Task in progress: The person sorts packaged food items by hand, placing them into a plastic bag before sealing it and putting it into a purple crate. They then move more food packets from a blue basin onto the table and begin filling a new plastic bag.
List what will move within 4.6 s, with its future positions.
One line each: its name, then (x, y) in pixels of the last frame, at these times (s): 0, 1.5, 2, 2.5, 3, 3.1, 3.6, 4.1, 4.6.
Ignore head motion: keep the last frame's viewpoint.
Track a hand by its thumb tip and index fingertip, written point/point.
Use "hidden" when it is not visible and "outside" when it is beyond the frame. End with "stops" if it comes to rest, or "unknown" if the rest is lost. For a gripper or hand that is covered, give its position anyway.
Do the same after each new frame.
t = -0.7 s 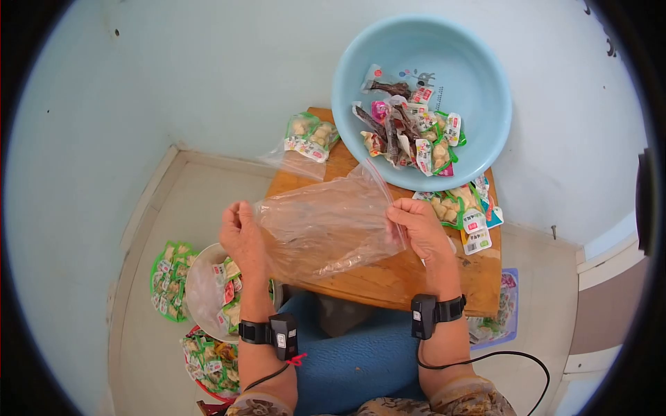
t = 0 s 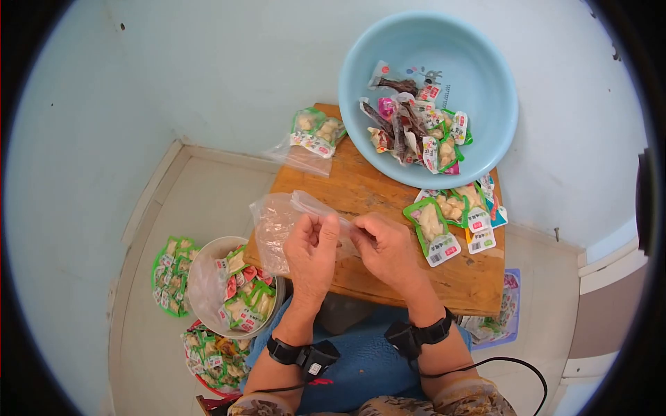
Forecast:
clear plastic zip bag: (297, 229) (307, 242) (300, 246) (304, 235) (305, 220) (306, 219) (318, 218) (308, 220) (316, 224)
left hand: (335, 219)/(335, 225) (326, 228)/(333, 236) (326, 238)/(328, 240) (353, 253)/(344, 247) (326, 228)/(322, 223) (314, 224)/(312, 219) (332, 227)/(328, 223) (321, 222)/(317, 219) (342, 231)/(338, 219)
right hand: (354, 234)/(356, 226) (357, 220)/(353, 230) (351, 225)/(359, 214) (360, 222)/(363, 222) (352, 232)/(355, 227) (356, 231)/(357, 227) (356, 226)/(367, 218) (335, 271)/(329, 261) (351, 248)/(347, 239)

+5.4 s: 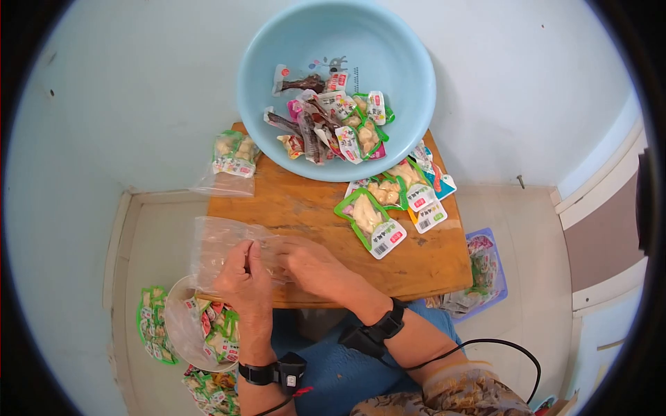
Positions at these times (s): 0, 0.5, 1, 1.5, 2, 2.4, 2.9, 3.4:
clear plastic zip bag: (241, 253) (235, 256) (233, 257) (235, 257) (231, 257) stops
vacuum-packed dark duck leg: (309, 134) (309, 134) (318, 135) (322, 140) (322, 143) (315, 228) (282, 250) (235, 273)
left hand: (253, 246)/(249, 243) (255, 248)/(253, 246) (254, 250)/(251, 248) (257, 249)/(254, 247) (254, 248)/(251, 246) (249, 246)/(247, 243) (256, 243)/(252, 240) (281, 248)/(276, 243)
right hand: (291, 267)/(283, 262) (313, 194)/(312, 166) (334, 167)/(343, 153) (347, 167)/(355, 164) (343, 165)/(343, 158) (367, 208)/(362, 202) (314, 231)/(310, 229) (272, 255)/(270, 256)

